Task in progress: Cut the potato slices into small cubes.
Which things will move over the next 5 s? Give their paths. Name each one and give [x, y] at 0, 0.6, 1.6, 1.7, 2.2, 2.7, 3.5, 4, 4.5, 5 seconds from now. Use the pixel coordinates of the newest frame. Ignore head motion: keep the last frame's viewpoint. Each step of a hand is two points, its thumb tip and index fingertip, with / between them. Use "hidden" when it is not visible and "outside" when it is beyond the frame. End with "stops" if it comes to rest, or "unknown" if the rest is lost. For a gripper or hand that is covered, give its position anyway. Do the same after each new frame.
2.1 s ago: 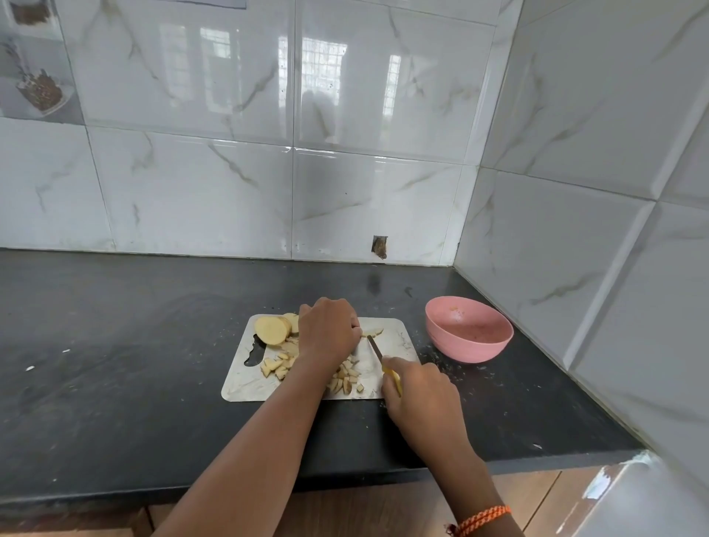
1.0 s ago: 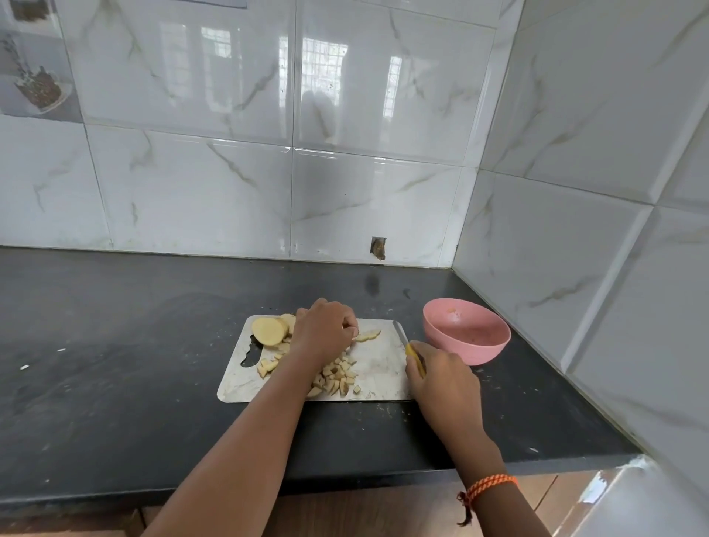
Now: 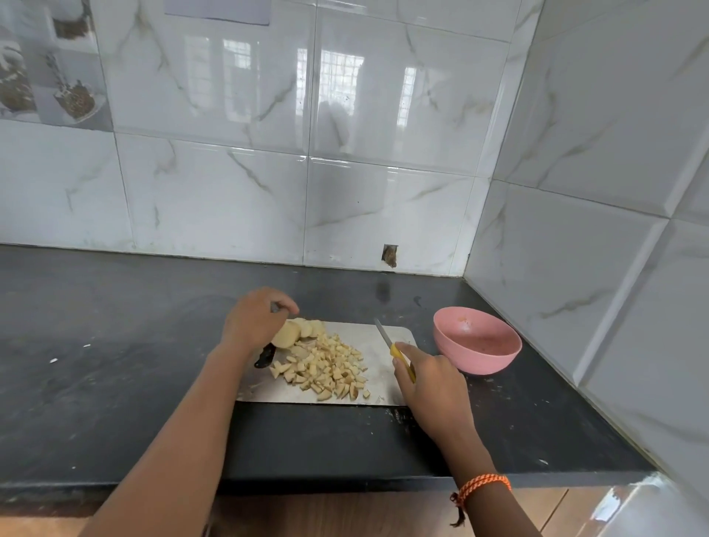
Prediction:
yellow-handled knife: [394, 350] [394, 353] [393, 353] [393, 353] [396, 349] [395, 348] [397, 349] [411, 344] [408, 347] [399, 351]
round potato slice: [285, 334] [282, 329] [277, 334] [282, 331] [309, 334] [306, 335] [313, 305] [390, 351] [387, 349] [378, 339]
left hand: [284, 310]/[297, 315] [296, 342]/[289, 319] [284, 318]/[284, 319] [279, 315]/[277, 319] [307, 300]/[308, 301] [313, 349]/[305, 327] [315, 301]/[313, 297] [406, 333]/[380, 347] [403, 359]/[379, 340] [387, 347]/[368, 330]
right hand: [398, 355]/[395, 341] [398, 355]/[396, 340] [398, 353]/[399, 338] [398, 354]/[399, 338] [402, 350]/[400, 341] [400, 351]/[400, 337] [401, 349]/[399, 338] [416, 347]/[411, 353] [412, 349]/[407, 346] [403, 353]/[401, 344]

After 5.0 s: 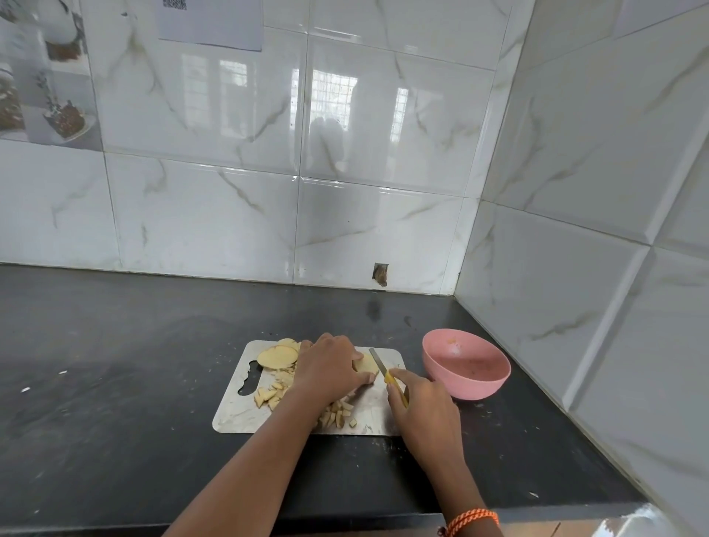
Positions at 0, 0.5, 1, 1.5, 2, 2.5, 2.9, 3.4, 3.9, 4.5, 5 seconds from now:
yellow-handled knife: [388, 376] [387, 380] [386, 384] [394, 370] [378, 377] [379, 386] [389, 382] [375, 375] [372, 375] [389, 406] [373, 372]
right hand: [391, 380]/[389, 370] [388, 385]/[385, 371] [384, 389]/[382, 380] [393, 384]/[392, 358] [382, 385]/[375, 361] [383, 397]/[378, 385] [394, 397]/[387, 377] [376, 381]/[370, 368] [375, 381]/[370, 373] [391, 417]/[384, 391] [373, 378]/[367, 360]

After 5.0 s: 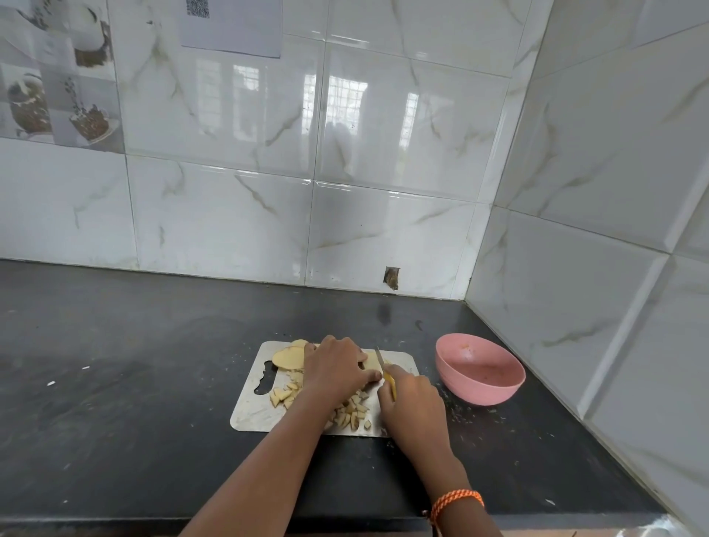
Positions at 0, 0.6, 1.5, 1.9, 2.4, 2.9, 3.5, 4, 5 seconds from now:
yellow-handled knife: [387, 374] [382, 376] [382, 376] [383, 368] [378, 376] [392, 402] [381, 367] [375, 375] [377, 372]
right hand: [387, 380]/[380, 363] [384, 384]/[378, 375] [382, 383]/[379, 380] [383, 375]/[376, 359] [383, 386]/[374, 376] [396, 414]/[387, 388] [385, 375]/[376, 362] [382, 383]/[374, 376] [380, 374]/[374, 369]

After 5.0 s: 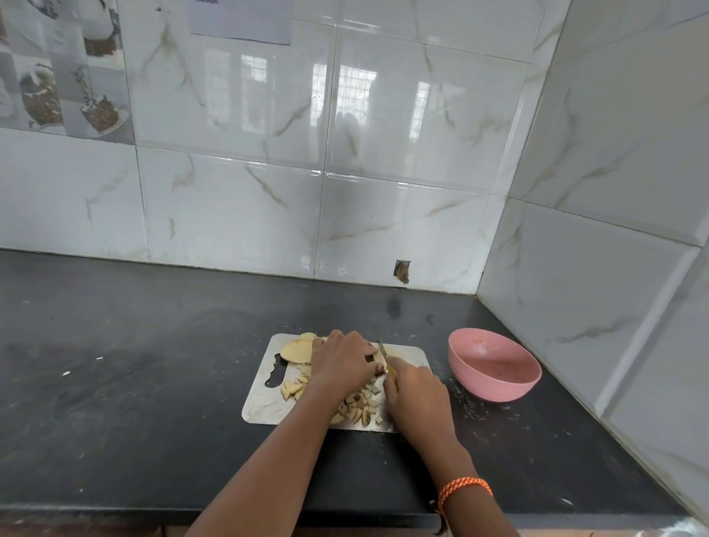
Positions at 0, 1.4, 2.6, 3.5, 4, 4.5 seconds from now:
yellow-handled knife: [389, 367] [401, 394] [386, 372] [394, 386] [421, 370] [414, 374]
left hand: [383, 361]/[374, 347] [379, 361]/[370, 357] [374, 359]/[370, 354] [371, 359]/[371, 358] [371, 349]/[368, 358] [372, 353]/[371, 360]
right hand: [392, 368]/[386, 364] [408, 404]/[396, 386] [390, 377]/[381, 365] [400, 394]/[391, 381] [427, 378]/[419, 371] [418, 378]/[411, 358]

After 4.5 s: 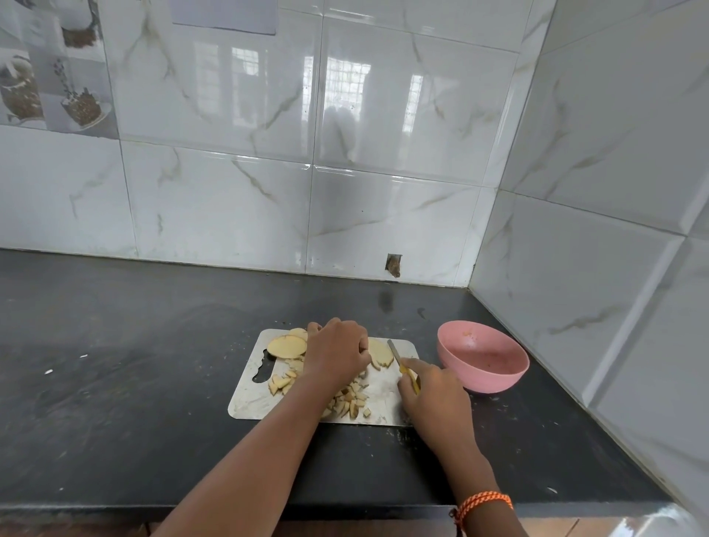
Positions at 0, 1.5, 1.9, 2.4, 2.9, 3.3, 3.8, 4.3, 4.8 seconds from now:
left hand: [361, 347]/[361, 354] [353, 346]/[356, 353] [362, 348]/[358, 356] [354, 343]/[358, 353] [351, 332]/[356, 345] [382, 346]/[380, 349] [383, 352]/[376, 349] [385, 352]/[376, 346] [376, 349]/[369, 346]
right hand: [406, 371]/[400, 351] [411, 371]/[414, 365] [407, 372]/[405, 359] [407, 370]/[406, 358] [409, 369]/[406, 361] [410, 369]/[405, 346] [401, 379]/[397, 374] [406, 395]/[404, 399] [408, 379]/[402, 361]

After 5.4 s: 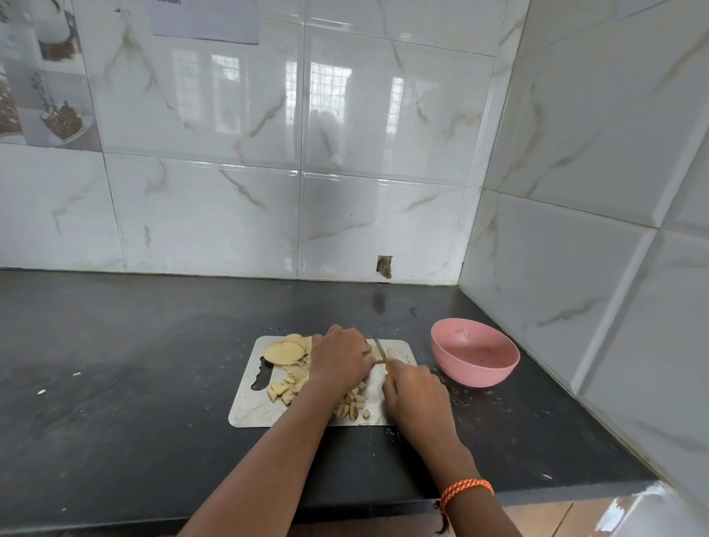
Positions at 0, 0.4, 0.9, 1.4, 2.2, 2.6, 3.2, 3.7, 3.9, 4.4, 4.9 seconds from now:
yellow-handled knife: [385, 362] [390, 378] [389, 363] [380, 364] [385, 370] [387, 362] [383, 367] [378, 365] [374, 364] [376, 372] [382, 374]
left hand: [370, 350]/[362, 356] [369, 348]/[362, 351] [366, 348]/[358, 358] [365, 350]/[355, 356] [366, 347]/[359, 345] [363, 348]/[361, 346] [360, 348]/[362, 350] [354, 348]/[350, 364] [356, 351]/[352, 365] [357, 350]/[347, 366] [355, 348]/[354, 358]
right hand: [392, 374]/[387, 367] [395, 392]/[393, 397] [392, 372]/[383, 353] [386, 372]/[381, 366] [389, 379]/[383, 370] [390, 370]/[385, 360] [385, 376]/[383, 374] [382, 370]/[376, 358] [380, 372]/[374, 364] [385, 383]/[378, 381] [386, 379]/[380, 365]

